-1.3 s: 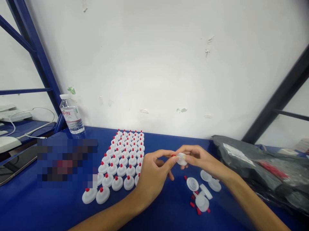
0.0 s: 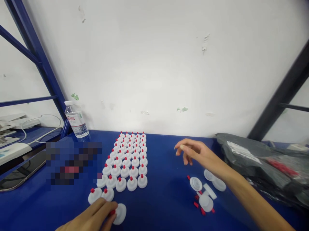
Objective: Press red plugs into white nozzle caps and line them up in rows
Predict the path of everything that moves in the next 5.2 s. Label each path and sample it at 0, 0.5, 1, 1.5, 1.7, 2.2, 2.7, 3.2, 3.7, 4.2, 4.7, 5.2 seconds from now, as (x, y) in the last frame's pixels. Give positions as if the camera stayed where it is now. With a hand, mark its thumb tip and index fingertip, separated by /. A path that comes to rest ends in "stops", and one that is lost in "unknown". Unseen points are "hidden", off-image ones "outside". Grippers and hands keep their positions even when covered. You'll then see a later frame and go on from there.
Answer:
white nozzle cap: (196, 184) (196, 184) (196, 184) (196, 184) (194, 181) (193, 165) (187, 156) (185, 151) (188, 154) (187, 154) (187, 156) (189, 156)
small red plug: (189, 178) (189, 178) (189, 178) (189, 178) hidden hidden hidden hidden (185, 160) (182, 157) stops
right hand: (181, 145)/(175, 150) (181, 147)/(177, 151) (180, 148)/(177, 153) (196, 180)/(189, 172) (199, 186)/(193, 179) (193, 163)/(190, 162) (187, 159)/(181, 152) (187, 152)/(182, 150) (187, 154)/(183, 153) (187, 157)/(183, 154) (186, 157)/(185, 157) (190, 155)/(185, 155)

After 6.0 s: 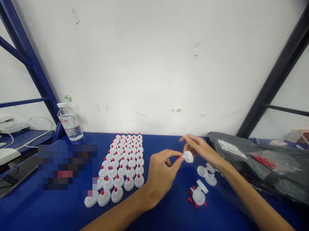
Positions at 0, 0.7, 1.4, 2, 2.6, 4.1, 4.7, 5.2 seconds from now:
white nozzle cap: (188, 157) (129, 204) (128, 195) stops
white nozzle cap: (199, 197) (199, 197) (199, 197) (199, 197) (199, 197) (184, 147) (182, 149) (182, 152)
small red plug: (180, 157) hidden hidden (126, 189) stops
left hand: (183, 158)/(185, 156) (126, 196)/(121, 205) (122, 189)/(128, 195) (173, 211)/(179, 201) (193, 186)/(192, 188) (183, 191)/(179, 196) (182, 169)/(188, 174) (179, 159)/(179, 159)
right hand: (185, 137)/(180, 142) (182, 139)/(179, 138) (181, 142)/(178, 142) (185, 140)/(182, 140) (184, 141)/(181, 142) (180, 147)/(176, 144) (181, 144)/(178, 148) (180, 153)/(178, 151)

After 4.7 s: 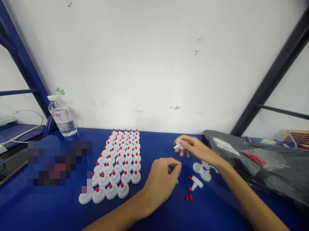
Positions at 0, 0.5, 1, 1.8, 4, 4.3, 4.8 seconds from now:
white nozzle cap: (179, 145) (179, 149) (179, 152) (180, 154) (141, 195) (139, 192) (139, 190)
small red plug: hidden (173, 154) (174, 154) hidden (140, 189) (137, 186) (137, 184)
left hand: (179, 165)/(185, 169) (177, 155)/(176, 155) (176, 154)/(176, 155) (174, 159)/(181, 158) (104, 195)/(92, 164) (103, 189)/(98, 159) (103, 188)/(98, 159)
right hand: (179, 140)/(175, 144) (178, 149)/(176, 147) (179, 158)/(176, 149) (180, 163)/(175, 152) (139, 206)/(145, 196) (137, 199)/(144, 193) (136, 197)/(144, 194)

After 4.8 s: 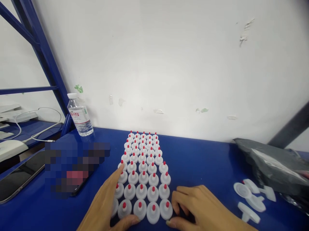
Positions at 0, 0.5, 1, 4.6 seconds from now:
white nozzle cap: (248, 213) (248, 213) (248, 213) (158, 214)
right hand: (170, 225)/(179, 221) (169, 214)/(174, 169) (162, 216)/(164, 171) (153, 228)/(156, 205)

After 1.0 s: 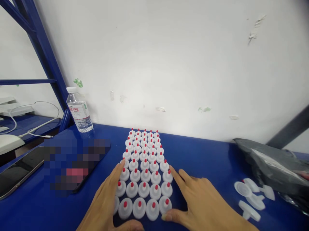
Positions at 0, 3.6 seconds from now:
white nozzle cap: (249, 211) (170, 219)
left hand: (132, 211)/(122, 165) (145, 223)/(151, 208)
right hand: (165, 214)/(166, 169) (163, 228)/(166, 206)

